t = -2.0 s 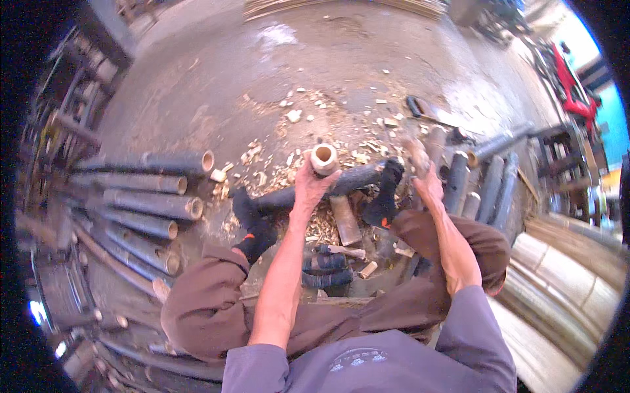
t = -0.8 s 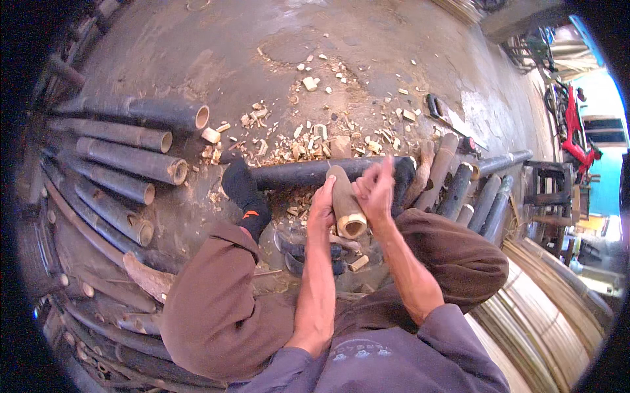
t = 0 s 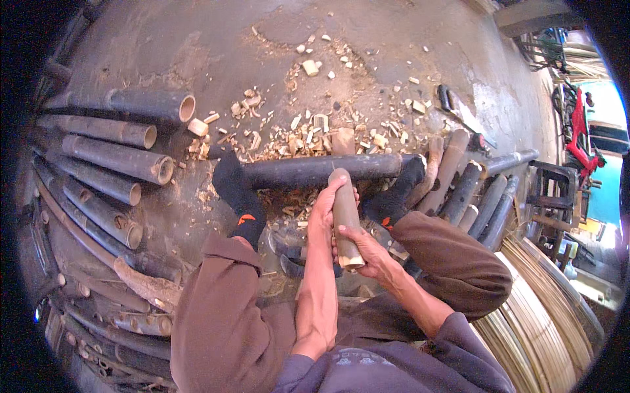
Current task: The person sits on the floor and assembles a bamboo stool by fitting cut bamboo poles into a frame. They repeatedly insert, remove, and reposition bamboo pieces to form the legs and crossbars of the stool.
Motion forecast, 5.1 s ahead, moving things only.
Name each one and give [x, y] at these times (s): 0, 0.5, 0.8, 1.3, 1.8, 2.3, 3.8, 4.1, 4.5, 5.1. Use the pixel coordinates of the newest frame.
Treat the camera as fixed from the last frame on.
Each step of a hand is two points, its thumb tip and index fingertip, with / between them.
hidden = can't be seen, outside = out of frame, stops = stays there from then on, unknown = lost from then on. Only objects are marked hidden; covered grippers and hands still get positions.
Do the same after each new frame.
short brown bamboo tube: [345, 218] [345, 221] [347, 218] [352, 223] [387, 178] [369, 94] stops
curved knife with black wrapped handle: [300, 269] [300, 269] [300, 269] [300, 269] [300, 269] [300, 269] [411, 106] [338, 125] [329, 136] [363, 150]
left hand: [342, 176]/[351, 185] [341, 179]/[352, 190] [345, 179]/[356, 191] [341, 183]/[353, 193] [368, 176]/[357, 172] [307, 181]/[311, 151] [312, 106]/[316, 109] [313, 92]/[322, 94] [299, 98]/[305, 101] [390, 104]/[389, 112]
right hand: [340, 227]/[337, 230] [344, 230]/[340, 230] [345, 230]/[341, 230] [354, 236]/[347, 237] [384, 203]/[385, 191] [329, 239]/[330, 229] [457, 78]/[421, 67] [338, 91]/[326, 115] [311, 102]/[305, 116] [394, 115]/[378, 116]

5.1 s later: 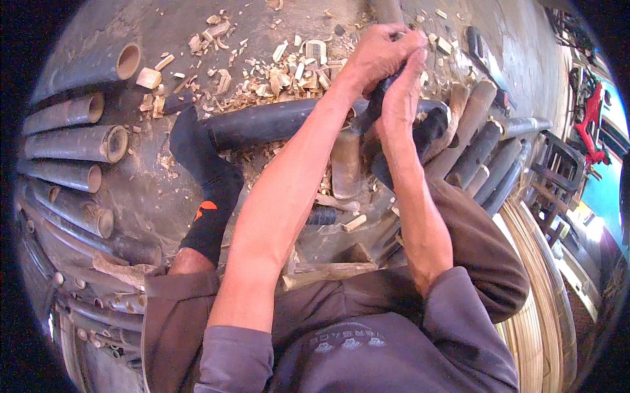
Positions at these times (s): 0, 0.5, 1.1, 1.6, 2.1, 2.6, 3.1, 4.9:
curved knife with black wrapped handle: [379, 96] [353, 85] [275, 100] [367, 89] [317, 81] [361, 80] [392, 153] [328, 146]
left hand: [423, 38]/[417, 48] [405, 44]/[405, 41] [236, 96]/[245, 83] [402, 45]/[406, 41] [303, 9]/[311, 24] [396, 48]/[402, 42] [368, 98]/[378, 109] [343, 133]/[316, 139]
right hand: [427, 54]/[398, 49] [410, 49]/[380, 36] [254, 111]/[251, 90] [405, 43]/[393, 41] [313, 28]/[300, 36] [383, 43]/[385, 42] [387, 175]/[414, 151] [318, 167]/[321, 134]

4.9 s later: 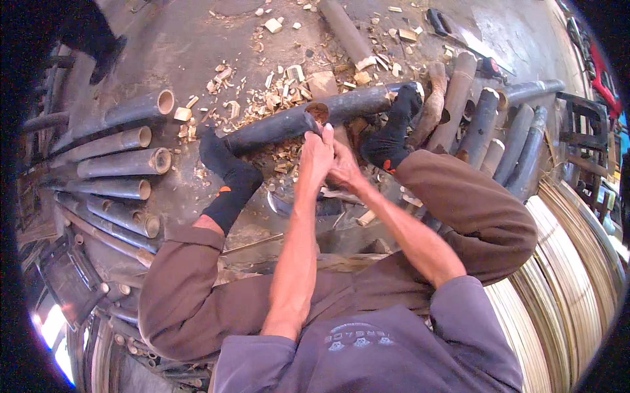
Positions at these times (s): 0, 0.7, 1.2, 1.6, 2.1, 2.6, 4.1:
short brown bamboo tube: [346, 32] [346, 32] [346, 32] [324, 25] [263, 62] [283, 69] [304, 77]
long dark bamboo pole with a side hole: [313, 116] [325, 106] [313, 115] stops
wooden club mallet: [432, 100] [432, 100] [432, 100] [430, 105] [479, 90] hidden [313, 9]
curved knife with black wrapped handle: [321, 140] [305, 227] [319, 226] stops
left hand: [328, 125]/[315, 138] [321, 124]/[315, 111] [359, 70]/[374, 53] [336, 32]/[335, 7] [214, 24]/[221, 22] [274, 42]/[249, 35] [335, 89]/[311, 67]
right hand: [312, 155]/[315, 133] [310, 238]/[302, 217] [453, 139]/[446, 131] [404, 152]/[408, 136] [500, 139]/[500, 126] unknown

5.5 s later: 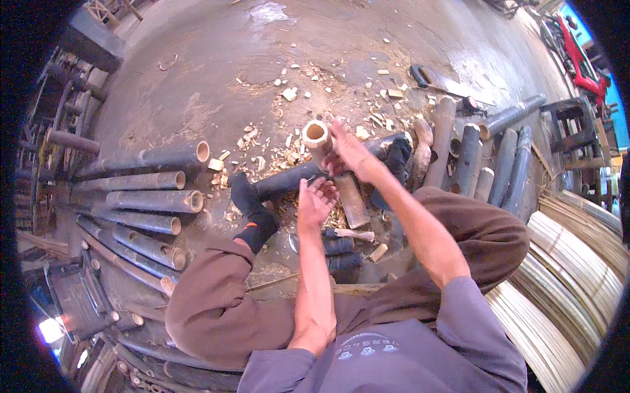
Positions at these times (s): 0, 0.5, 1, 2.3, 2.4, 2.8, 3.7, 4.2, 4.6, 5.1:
short brown bamboo tube: [319, 144] [337, 202] [331, 196] [338, 231] [327, 254] [319, 265] stops
curved knife with black wrapped handle: [333, 246] [333, 246] [333, 246] [333, 246] [333, 246] [321, 244] [361, 250] [344, 197] [337, 204] [329, 199]
left hand: [297, 180]/[323, 178] [339, 174]/[351, 180] [343, 173]/[354, 180] [248, 157]/[253, 157] [218, 155]/[223, 154] [319, 155]/[306, 138] [315, 188]/[311, 162] [321, 190]/[314, 166] [326, 172]/[314, 164] [332, 166]/[310, 162]
right hand: [345, 127]/[336, 133] [347, 200]/[341, 207] [349, 210]/[349, 217] [374, 259]/[375, 234] [361, 271]/[356, 249] [331, 252]/[336, 247] [347, 249]/[356, 235] [340, 185]/[340, 190] [331, 187]/[327, 194] [331, 181]/[324, 186]

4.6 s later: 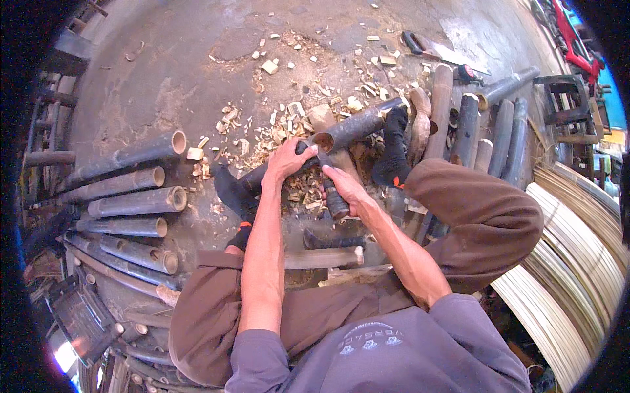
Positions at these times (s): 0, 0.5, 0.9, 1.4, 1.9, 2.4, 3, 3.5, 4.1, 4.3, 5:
curved knife with black wrapped handle: [331, 185] [321, 179] [345, 179] [344, 169] [313, 196] [316, 193] [356, 139] [347, 140] [321, 198] [338, 188] [323, 230]
left hand: [315, 150]/[300, 141] [322, 142]/[296, 139] [337, 140]/[300, 137] [318, 160]/[297, 142] [312, 157]/[298, 139] [326, 165]/[300, 137] [309, 170]/[300, 140] stops
right hand: [324, 167]/[318, 174] [322, 159]/[315, 165] [337, 155]/[334, 174] [334, 153]/[339, 166] [316, 176]/[311, 186] [319, 177]/[316, 183] [361, 147]/[367, 133] [354, 148]/[359, 134] [327, 177]/[318, 185] [333, 187]/[333, 191] [321, 232]/[328, 224]

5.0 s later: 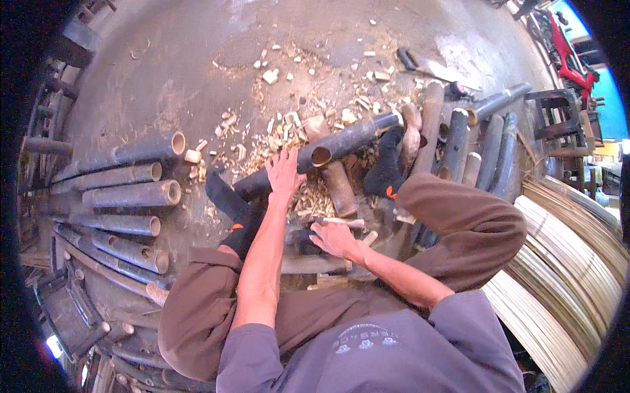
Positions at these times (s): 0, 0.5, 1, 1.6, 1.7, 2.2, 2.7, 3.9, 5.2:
short brown bamboo tube: [313, 264] [313, 264] [313, 264] [313, 264] [313, 264] [313, 264] [313, 264] [306, 266] [301, 126]
long dark bamboo pole with a side hole: [317, 154] [324, 90] [307, 59] [303, 96] [319, 115] [317, 152] stops
wooden club mallet: [411, 138] [411, 138] [411, 138] [411, 138] [411, 138] [411, 138] [411, 138] [414, 133] [547, 120]
left hand: [302, 178]/[294, 151] [328, 124]/[298, 92] [333, 109]/[290, 81] [294, 131]/[276, 100] [299, 144]/[289, 112] [298, 176]/[296, 147] [294, 173]/[292, 146] [306, 273]/[311, 252] [301, 101]/[282, 92]
right hand: [311, 238]/[319, 230] [346, 186]/[346, 177] [334, 131]/[337, 96] [520, 164]/[511, 154] [541, 169]/[532, 160] [530, 160]/[520, 152] [537, 151]/[520, 140] [412, 163]/[408, 151] [541, 157]/[534, 142]

